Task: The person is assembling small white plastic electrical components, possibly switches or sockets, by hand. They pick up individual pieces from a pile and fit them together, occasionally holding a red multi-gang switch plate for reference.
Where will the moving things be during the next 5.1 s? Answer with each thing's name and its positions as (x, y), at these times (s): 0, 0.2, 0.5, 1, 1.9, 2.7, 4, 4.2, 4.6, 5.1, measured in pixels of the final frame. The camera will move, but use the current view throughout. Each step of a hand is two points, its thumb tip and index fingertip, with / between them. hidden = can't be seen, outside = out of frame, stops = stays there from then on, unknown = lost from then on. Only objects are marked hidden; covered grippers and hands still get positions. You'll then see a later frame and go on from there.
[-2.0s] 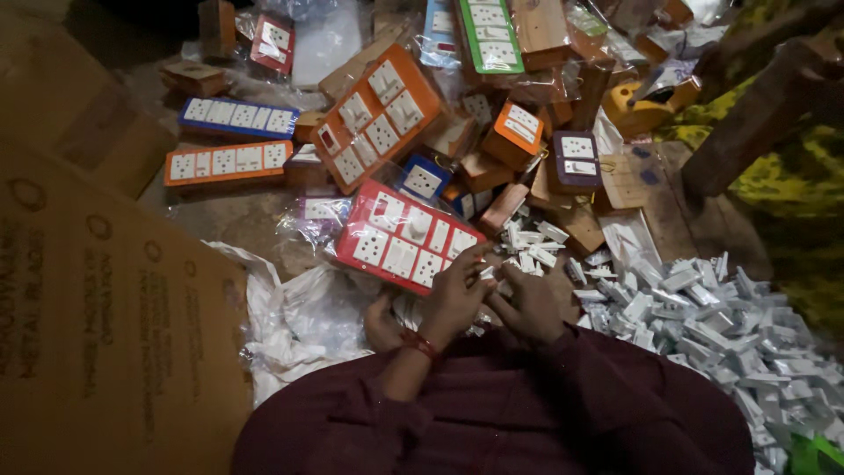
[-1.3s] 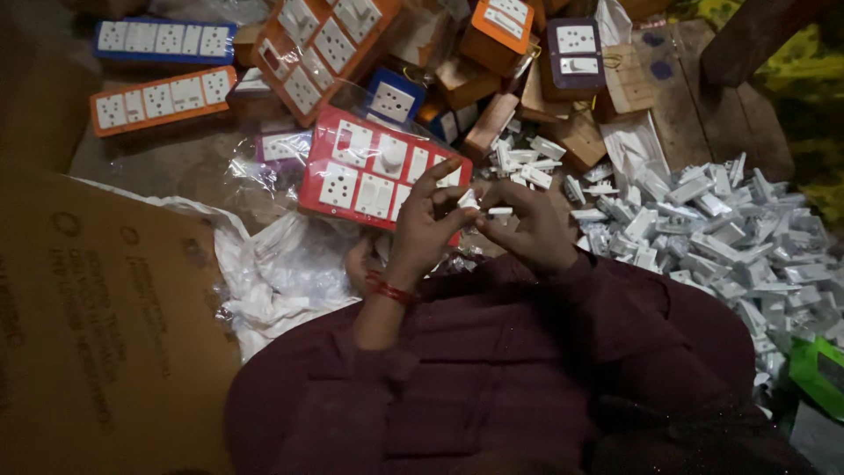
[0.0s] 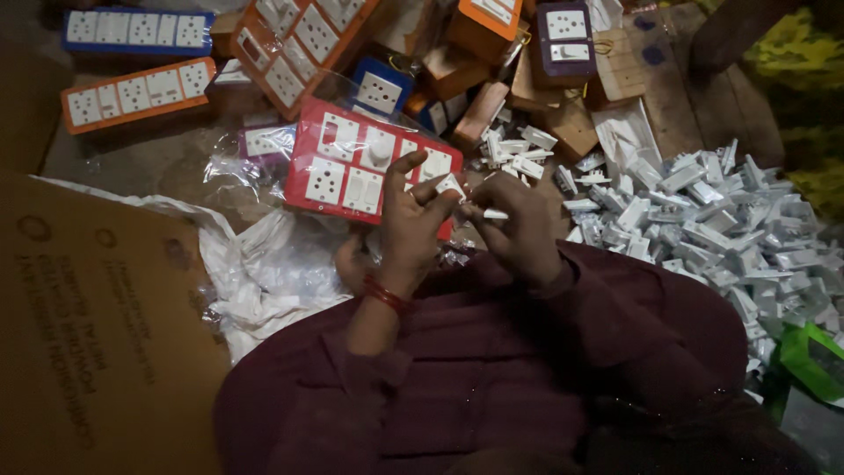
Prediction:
white plastic switch body: (450, 187) (418, 188) (417, 176) (438, 204) (441, 204) (469, 204) hidden hidden hidden hidden
small white switch rocker: (494, 214) (492, 217) (489, 221) (484, 231) (491, 233) (521, 212) hidden hidden (520, 205) (490, 212)
left hand: (456, 194)/(426, 157) (412, 176)/(385, 162) (404, 170)/(376, 142) (425, 189)/(407, 168) (429, 184)/(426, 167) (457, 197)/(452, 171) (273, 182)/(236, 155) (329, 163)/(305, 138) (450, 191)/(469, 190) (451, 202)/(452, 187)
right hand: (463, 210)/(474, 201) (461, 226)/(474, 223) (468, 226)/(470, 198) (459, 236)/(458, 221) (462, 223)/(462, 203) (494, 204)/(495, 207) (548, 163)/(562, 160) (544, 159)/(556, 146) (501, 209)/(495, 198) (480, 223)/(487, 204)

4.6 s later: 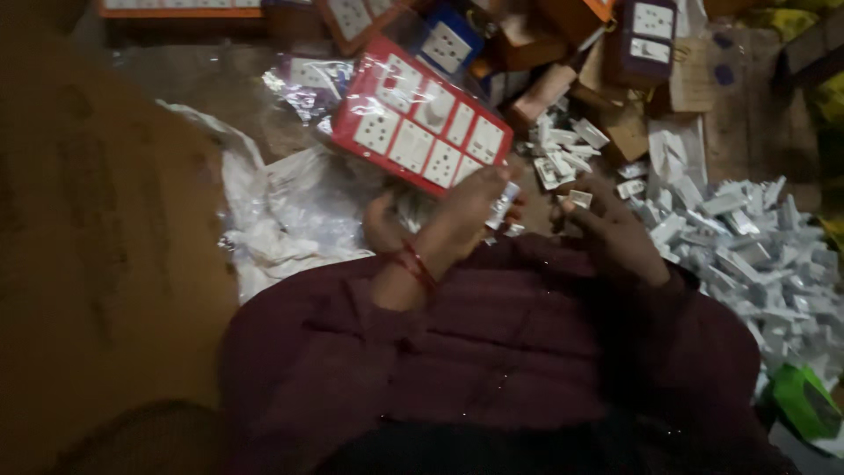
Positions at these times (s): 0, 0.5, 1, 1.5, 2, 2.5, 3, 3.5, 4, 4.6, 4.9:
small white switch rocker: (579, 199) (545, 200) hidden hidden hidden hidden (571, 216) (582, 210) (577, 208) (571, 186) (555, 202)
white plastic switch body: (502, 205) (505, 205) (517, 207) (515, 194) (543, 193) (522, 180) (548, 194) (550, 193) (551, 200) (538, 182) (533, 178)
left hand: (506, 169)/(519, 174) (504, 181)/(506, 167) (516, 195)/(504, 174) (511, 185)/(503, 164) (542, 207)/(562, 157) (532, 194)/(531, 156) (550, 208)/(572, 157) (550, 204)/(548, 160) (556, 208)/(555, 164) (538, 199)/(533, 143) (536, 194)/(527, 138)
right hand: (560, 199)/(553, 187) (533, 208)/(543, 191) (508, 238)/(529, 193) (508, 231)/(527, 183) (531, 223)/(552, 178) (536, 224)/(547, 227) (547, 217)/(547, 200) (559, 213)/(558, 213) (561, 210)/(559, 207) (588, 198)/(584, 196) (556, 211)/(552, 190)

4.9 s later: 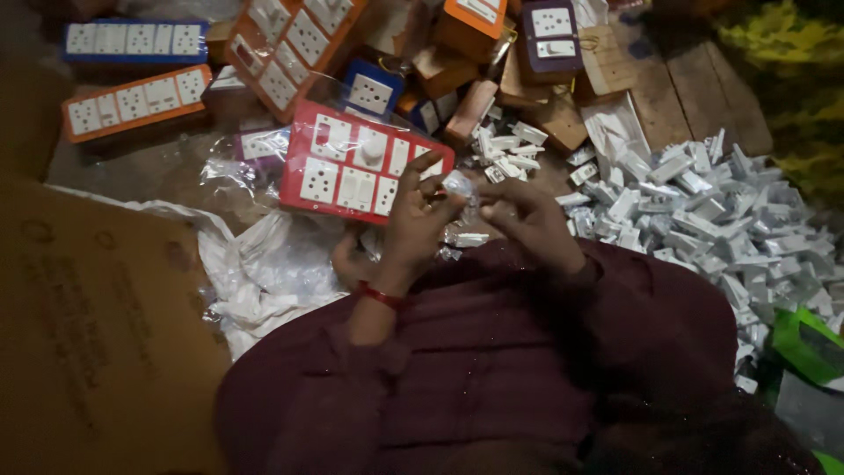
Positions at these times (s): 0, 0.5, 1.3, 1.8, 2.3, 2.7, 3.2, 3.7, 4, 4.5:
white plastic switch body: (459, 186) (463, 189) (478, 192) (483, 202) (485, 205) (479, 208) (470, 216) (439, 189) (462, 200) (493, 195)
left hand: (464, 200)/(443, 151) (469, 206)/(445, 152) (470, 213)/(455, 158) (471, 219)/(488, 169) (475, 220)/(469, 167) (476, 216)/(471, 172) (476, 222)/(460, 189) (433, 199)/(423, 174) (448, 199)/(442, 174) (452, 190)/(458, 164)
right hand: (487, 210)/(480, 191) (484, 211)/(487, 214) (492, 204)/(489, 198) (506, 199)/(507, 205) (510, 198)/(511, 196) (506, 210)/(510, 219) (496, 231)/(505, 226) (500, 210)/(506, 201) (487, 207)/(490, 199) (508, 183)/(518, 180)

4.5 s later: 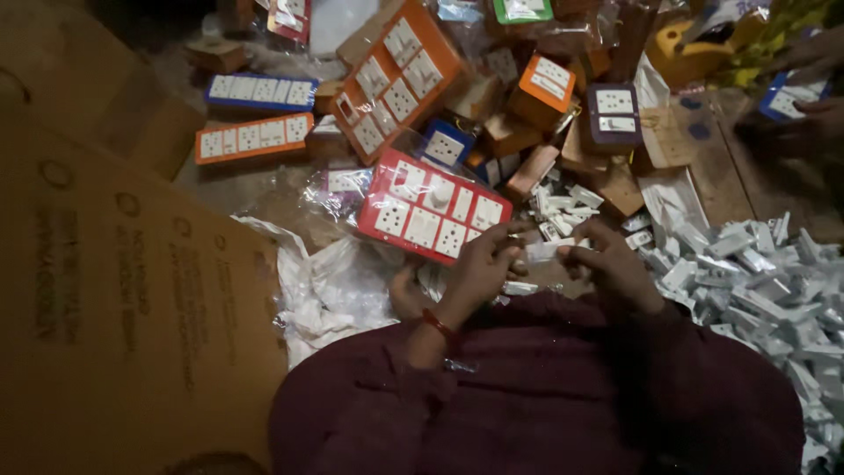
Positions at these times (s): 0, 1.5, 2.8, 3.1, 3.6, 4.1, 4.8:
white plastic switch body: hidden hidden hidden (513, 247) (494, 244) (493, 244) (517, 261)
left hand: (511, 246)/(518, 224) (350, 222)/(320, 199) (423, 220)/(403, 193) (512, 250)/(506, 233) (484, 236)/(483, 222) (493, 239)/(487, 225) (518, 264)/(510, 243)
right hand: (564, 245)/(573, 244) (582, 218)/(593, 194) (586, 256)/(594, 243) (533, 260)/(534, 244) (589, 270)/(591, 269) (592, 255)/(599, 247) (538, 280)/(535, 249)

